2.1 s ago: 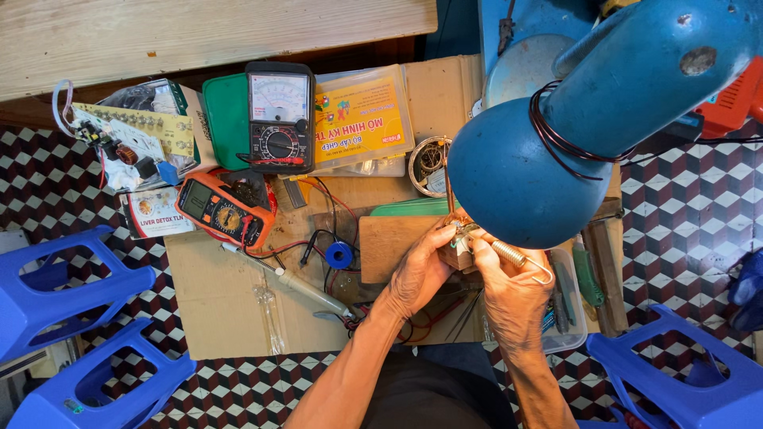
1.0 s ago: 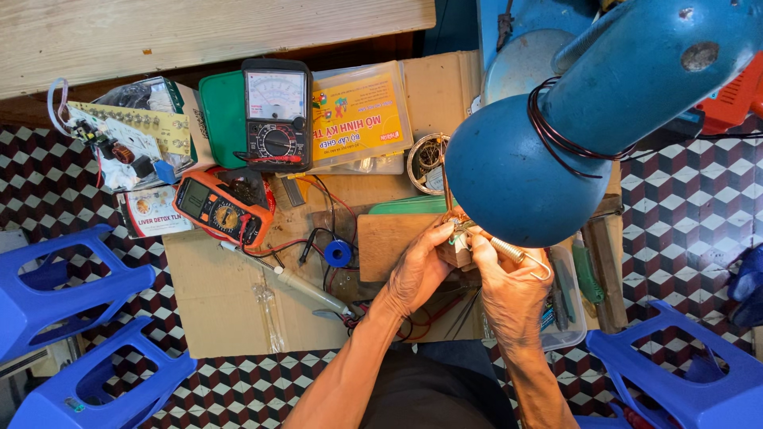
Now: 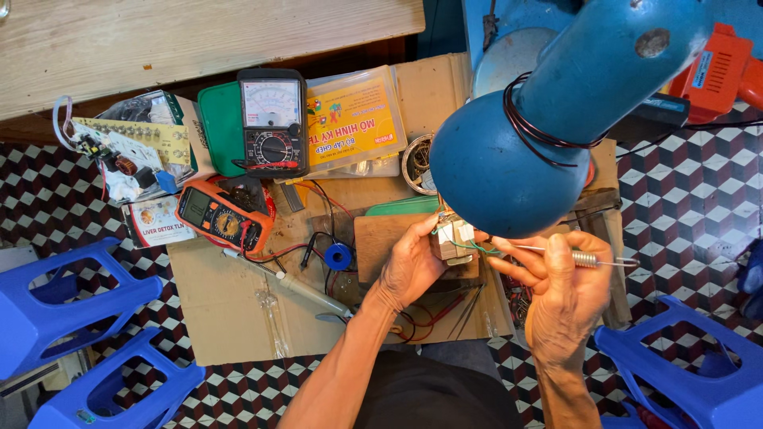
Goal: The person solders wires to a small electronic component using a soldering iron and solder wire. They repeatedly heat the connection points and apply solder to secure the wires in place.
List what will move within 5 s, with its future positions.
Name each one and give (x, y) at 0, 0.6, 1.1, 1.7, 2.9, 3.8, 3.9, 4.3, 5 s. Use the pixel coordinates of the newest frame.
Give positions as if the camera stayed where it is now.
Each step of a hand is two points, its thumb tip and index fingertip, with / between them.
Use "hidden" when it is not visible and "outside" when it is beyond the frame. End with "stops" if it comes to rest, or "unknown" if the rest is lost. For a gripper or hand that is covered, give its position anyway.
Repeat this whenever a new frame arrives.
small transformer with copper prongs: (454, 240) (460, 248) (469, 246) (469, 242) (461, 238) stops
metal tool with coiled spring handle: (577, 257) (539, 252) (531, 268) (536, 267) (527, 262) (526, 260) (526, 260) (526, 259) (525, 250)
left hand: (432, 215)/(468, 211) (439, 223)/(470, 217) (447, 219)/(470, 213) (449, 220)/(469, 212) (442, 222)/(466, 189) (442, 221)/(466, 190) (442, 222)/(466, 190) (442, 221)/(464, 188) (438, 210)/(471, 188)
right hand: (557, 240)/(552, 238) (519, 247)/(519, 234) (502, 256)/(514, 244) (508, 258)/(519, 246) (501, 252)/(511, 244) (500, 250)/(511, 241) (501, 250)/(510, 241) (501, 249)/(513, 240) (507, 241)/(508, 235)

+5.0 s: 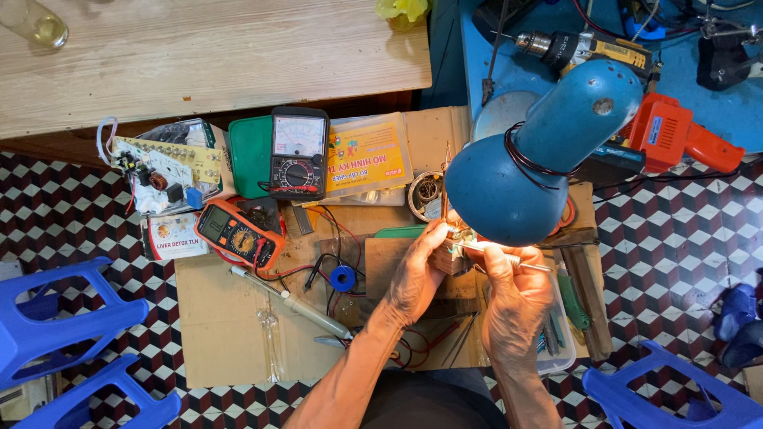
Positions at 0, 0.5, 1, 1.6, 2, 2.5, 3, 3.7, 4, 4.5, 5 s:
small transformer with copper prongs: (454, 251) (453, 248) (452, 252) (439, 259) (443, 258) (442, 257) (442, 257) (440, 256) (440, 253) (442, 255) (446, 257)
metal tool with coiled spring handle: (509, 259) (538, 261) (532, 259) (510, 258) (504, 263) (500, 264) (490, 266) (505, 271) (513, 259) (500, 264) (508, 262)
left hand: (440, 226)/(465, 211) (449, 236)/(457, 216) (472, 253)/(440, 210) (457, 264)/(424, 230) (464, 261)/(423, 220) (467, 263)/(421, 218) (466, 261)/(419, 217) (460, 263)/(418, 221) (439, 254)/(433, 224) (420, 232)/(447, 224) (428, 233)/(450, 227)
right hand: (495, 251)/(496, 247) (522, 251)/(524, 241) (517, 250)/(521, 239) (494, 249)/(503, 242) (486, 251)/(496, 247) (481, 254)/(488, 250) (473, 256)/(480, 250) (484, 259)/(492, 252) (494, 252)/(501, 241) (478, 256)/(486, 242) (487, 254)/(497, 244)

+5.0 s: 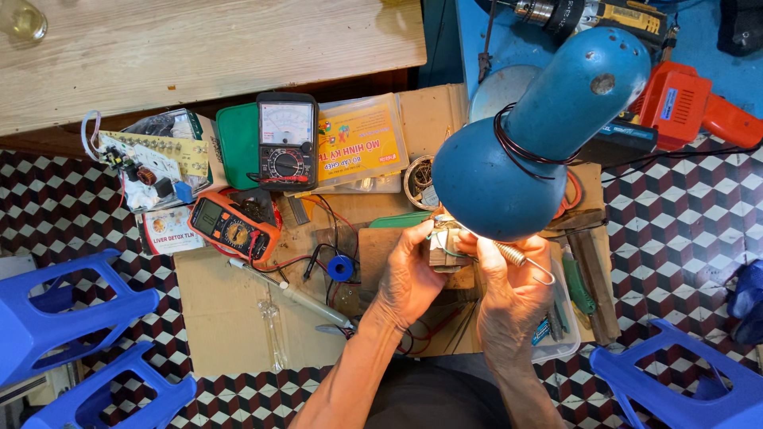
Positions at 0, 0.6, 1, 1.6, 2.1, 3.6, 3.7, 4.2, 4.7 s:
metal tool with coiled spring handle: (510, 253) (523, 257) (504, 255) (503, 250) (498, 243) (498, 245) (497, 245) (492, 242) (512, 242)
right hand: (488, 243)/(499, 233) (498, 246)/(510, 238) (480, 246)/(491, 236) (477, 239)/(487, 226) (473, 233)/(482, 223) (470, 235)/(475, 223) (471, 235)/(476, 223) (465, 232)/(470, 225) (478, 229)/(483, 217)

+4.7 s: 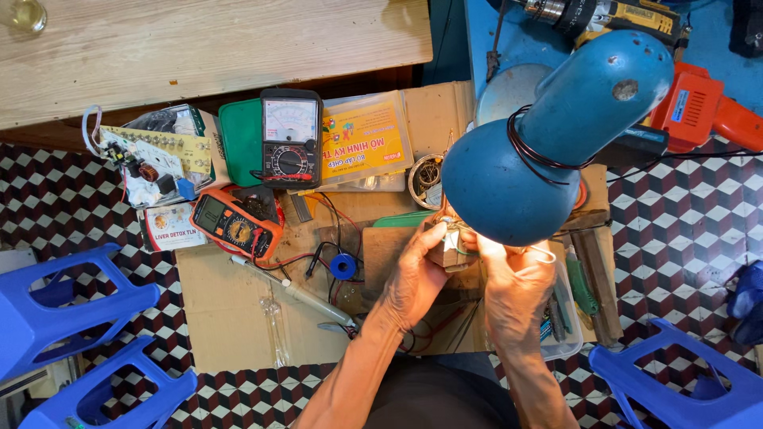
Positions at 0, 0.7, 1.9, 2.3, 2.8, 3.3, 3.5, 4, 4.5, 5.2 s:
small transformer with copper prongs: (451, 244) (446, 248) (456, 259) (459, 259) (457, 263) (450, 267) (448, 269) (447, 268) (450, 262) (457, 261)
metal tool with coiled spring handle: (517, 247) hidden (508, 241) (509, 242) (511, 241) (512, 242) (509, 243) (509, 246) (525, 262) (512, 263)
left hand: (438, 226)/(455, 212) (467, 256)/(434, 210) (487, 266)/(445, 227) (490, 269)/(450, 227) (487, 273)/(446, 229) (483, 273)/(437, 232) (483, 276)/(435, 234) (480, 277)/(439, 233) (457, 264)/(450, 229) (441, 249)/(463, 227)
right hand: (483, 232)/(488, 221) (500, 242)/(497, 228) (504, 245)/(494, 229) (507, 246)/(492, 229) (507, 245)/(492, 230) (509, 244)/(503, 237) (508, 244)/(505, 240) (515, 244)/(512, 243) (503, 250)/(505, 247) (482, 250)/(488, 243)

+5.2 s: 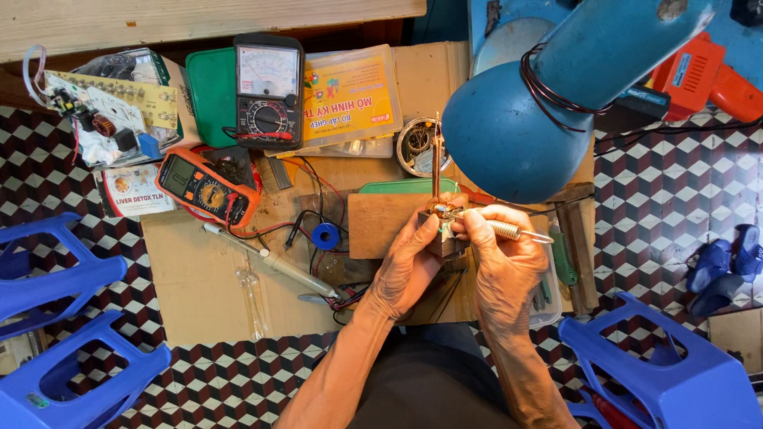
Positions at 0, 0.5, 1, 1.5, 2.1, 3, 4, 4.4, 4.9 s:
metal tool with coiled spring handle: (504, 230) (502, 229) (505, 229) (504, 229) (502, 229) (495, 239) (473, 236) (487, 245) (466, 232)
right hand: (474, 217)/(479, 210) (473, 217)/(478, 210) (475, 218)/(480, 212) (476, 218)/(480, 211) (473, 217)/(476, 211) (465, 227)/(472, 218) (487, 237)/(462, 219) (473, 250)/(464, 225) (467, 245)/(462, 226)

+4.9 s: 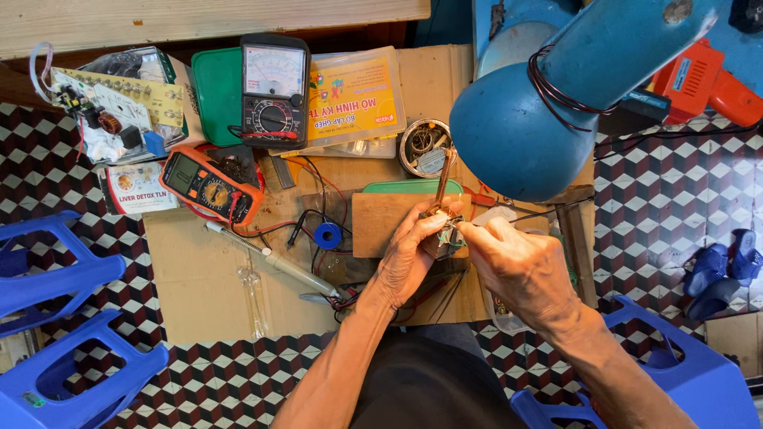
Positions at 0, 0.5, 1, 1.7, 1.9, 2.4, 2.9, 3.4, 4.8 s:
right hand: (471, 245)/(466, 226) (472, 237)/(469, 243) (471, 245)/(476, 240) (470, 235)/(474, 229) (473, 233)/(468, 226) (475, 229)/(465, 239) (472, 239)/(475, 235) (473, 235)/(468, 249) (473, 225)/(480, 227)

